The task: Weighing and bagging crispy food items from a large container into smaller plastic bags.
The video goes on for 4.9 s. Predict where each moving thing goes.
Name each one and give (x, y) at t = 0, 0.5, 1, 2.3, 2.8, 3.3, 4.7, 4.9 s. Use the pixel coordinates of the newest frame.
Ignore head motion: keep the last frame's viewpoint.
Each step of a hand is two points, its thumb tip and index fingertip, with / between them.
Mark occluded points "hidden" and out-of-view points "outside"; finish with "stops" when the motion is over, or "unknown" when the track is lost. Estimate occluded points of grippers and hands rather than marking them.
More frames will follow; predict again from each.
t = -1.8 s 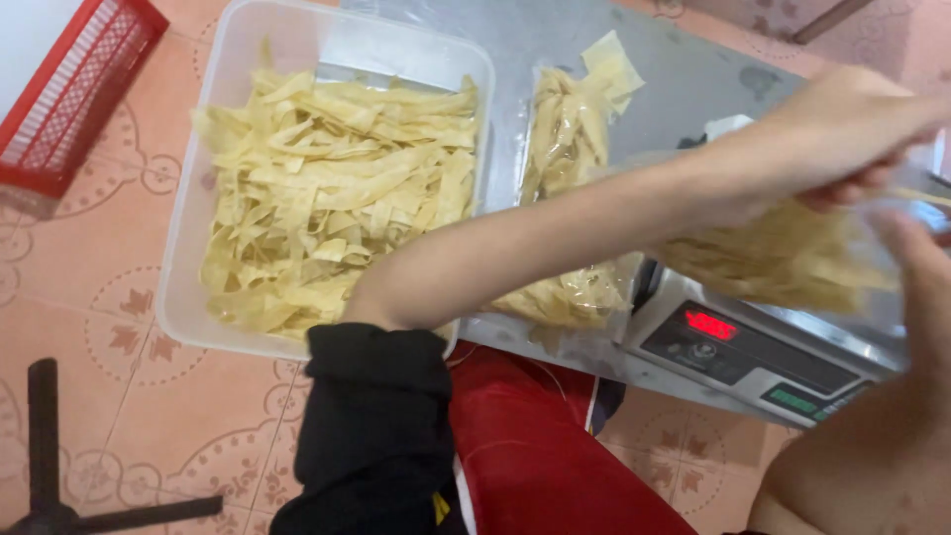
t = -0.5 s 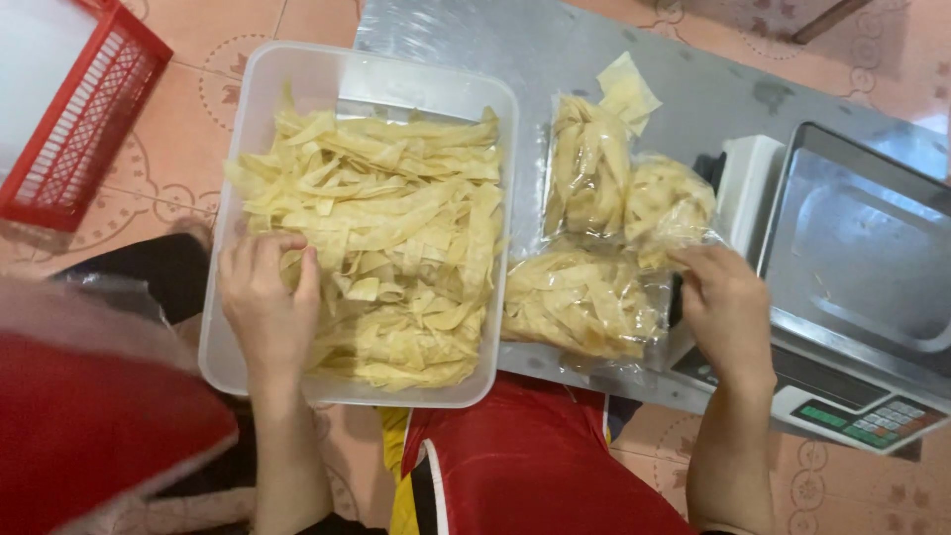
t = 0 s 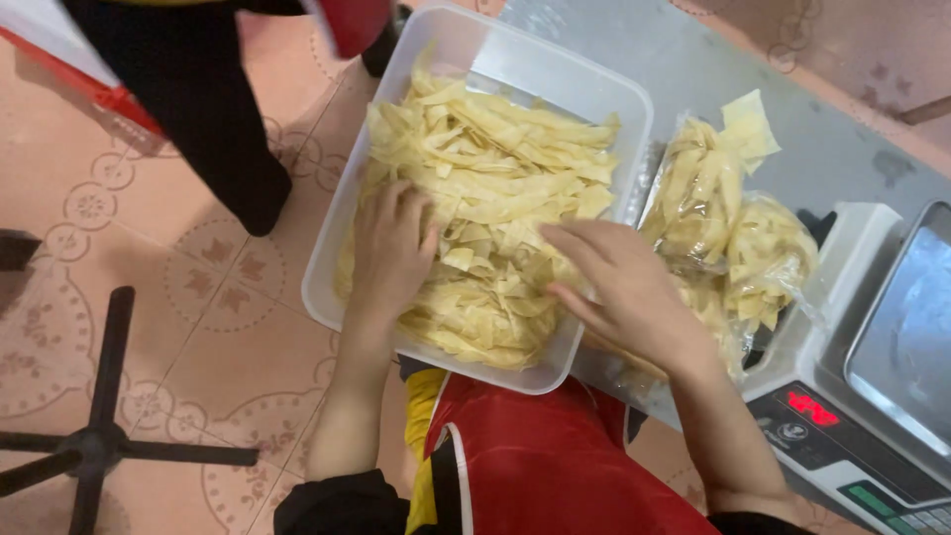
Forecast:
handful of yellow food strips: hidden (478, 181) (495, 173) outside outside (892, 337) stops
left hand: (435, 221)/(426, 199) (419, 216)/(399, 177) (455, 241)/(437, 175) (416, 224)/(435, 184) (419, 226)/(441, 183) (420, 225)/(437, 185) (421, 232)/(429, 200) (421, 230)/(428, 200)
right hand: (557, 285)/(555, 221) (504, 220)/(498, 167) (497, 224)/(502, 165) outside (923, 310)/outside (838, 220)/(862, 189) outside outside

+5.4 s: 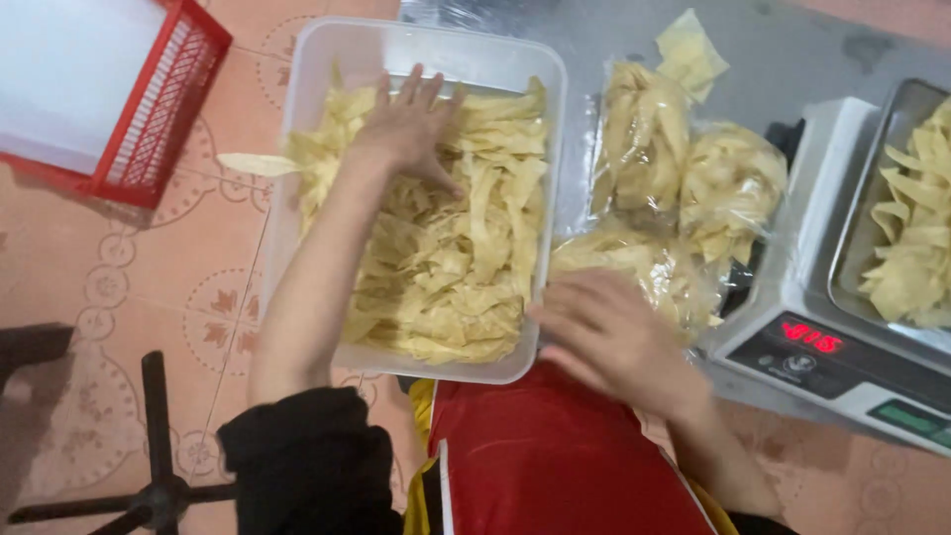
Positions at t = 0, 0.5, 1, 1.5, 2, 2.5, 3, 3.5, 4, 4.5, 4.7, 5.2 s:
clump of yellow food strips: hidden (453, 139) (473, 142) (465, 97) (502, 124) (486, 142) hidden hidden hidden hidden hidden hidden
left hand: (463, 201)/(462, 85) (446, 202)/(443, 149) (447, 194)/(442, 168) (418, 123)/(429, 104) (452, 117)/(448, 112) (415, 197)/(441, 95) (397, 123)/(430, 59) (403, 242)/(387, 160) (482, 216)/(494, 152) (468, 133)/(455, 78) (492, 137)/(472, 86) (413, 185)/(404, 127)
right hand: (555, 347)/(550, 306) (501, 362)/(466, 313) (497, 362)/(466, 317) (510, 353)/(491, 348) stops

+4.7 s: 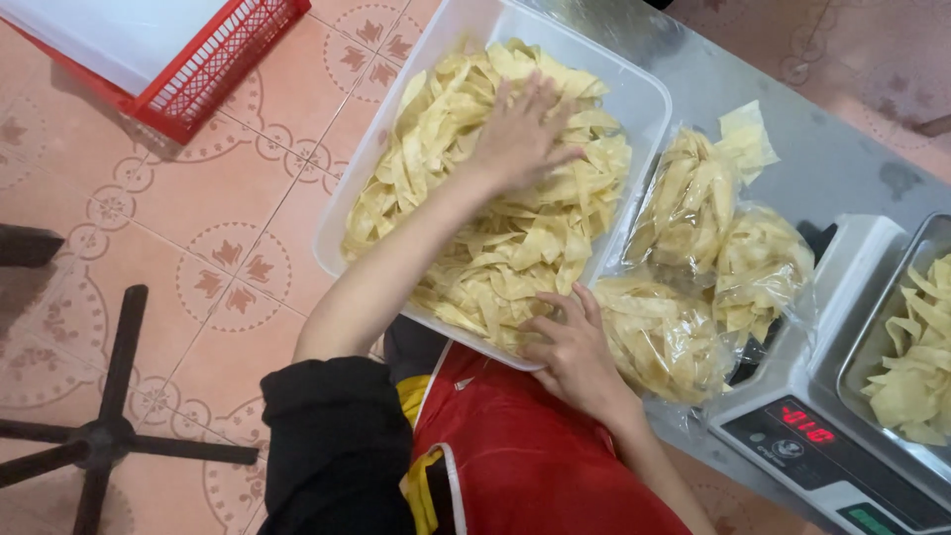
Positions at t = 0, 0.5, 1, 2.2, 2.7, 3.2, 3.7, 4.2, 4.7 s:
bunch of yellow food strips: hidden hidden hidden (526, 72) (523, 33) (505, 125) (509, 107) (542, 133) (557, 169)
left hand: (580, 157)/(572, 103) (489, 178)/(497, 120) (549, 206)/(563, 154) (547, 109)/(536, 66) (512, 44)/(517, 16) (481, 150)/(493, 124) (511, 133)/(513, 96) (489, 123)/(496, 88) (446, 129)/(440, 81)
right hand: (536, 364)/(523, 354) (540, 362)/(527, 356) (538, 367)/(524, 355) (533, 340)/(530, 345) (535, 358)/(531, 350) (531, 365)/(522, 314) (478, 182)/(529, 82) (518, 172)/(533, 128) (592, 240)/(617, 175)

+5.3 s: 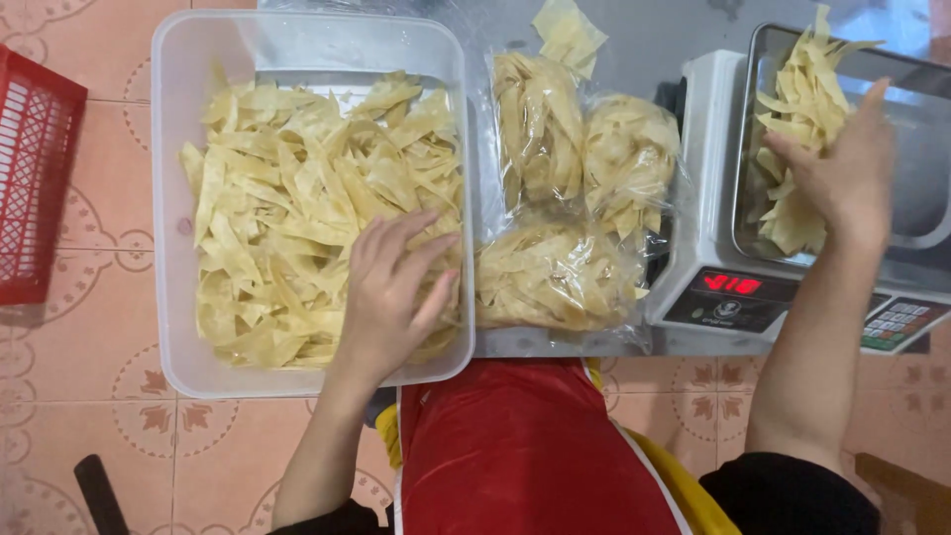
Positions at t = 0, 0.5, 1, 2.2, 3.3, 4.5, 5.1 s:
handful of yellow food strips: (805, 141) (684, 121) (530, 95) hidden hidden hidden hidden
left hand: (448, 272)/(446, 241) (195, 297)/(181, 277) (200, 295)/(177, 279) (413, 248)/(390, 181) (386, 245)/(367, 183) outside/(293, 513) outside

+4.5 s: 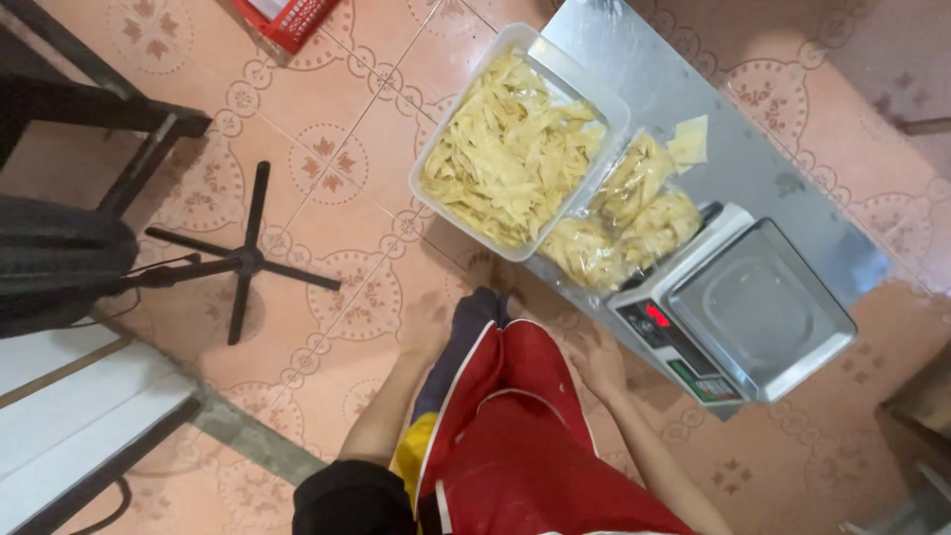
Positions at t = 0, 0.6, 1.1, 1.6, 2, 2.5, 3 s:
left hand: (450, 322)/(445, 304) (359, 334)/(362, 328) (350, 232)/(349, 231) (379, 231)/(379, 229) (383, 226)/(383, 223) (388, 224)/(387, 221) (512, 207)/(517, 192)
right hand: (571, 355)/(577, 329) (567, 426)/(571, 423) (497, 405)/(504, 401) (486, 422)/(492, 415) (477, 421)/(482, 415) (477, 428)/(480, 418) (484, 471)/(488, 463)

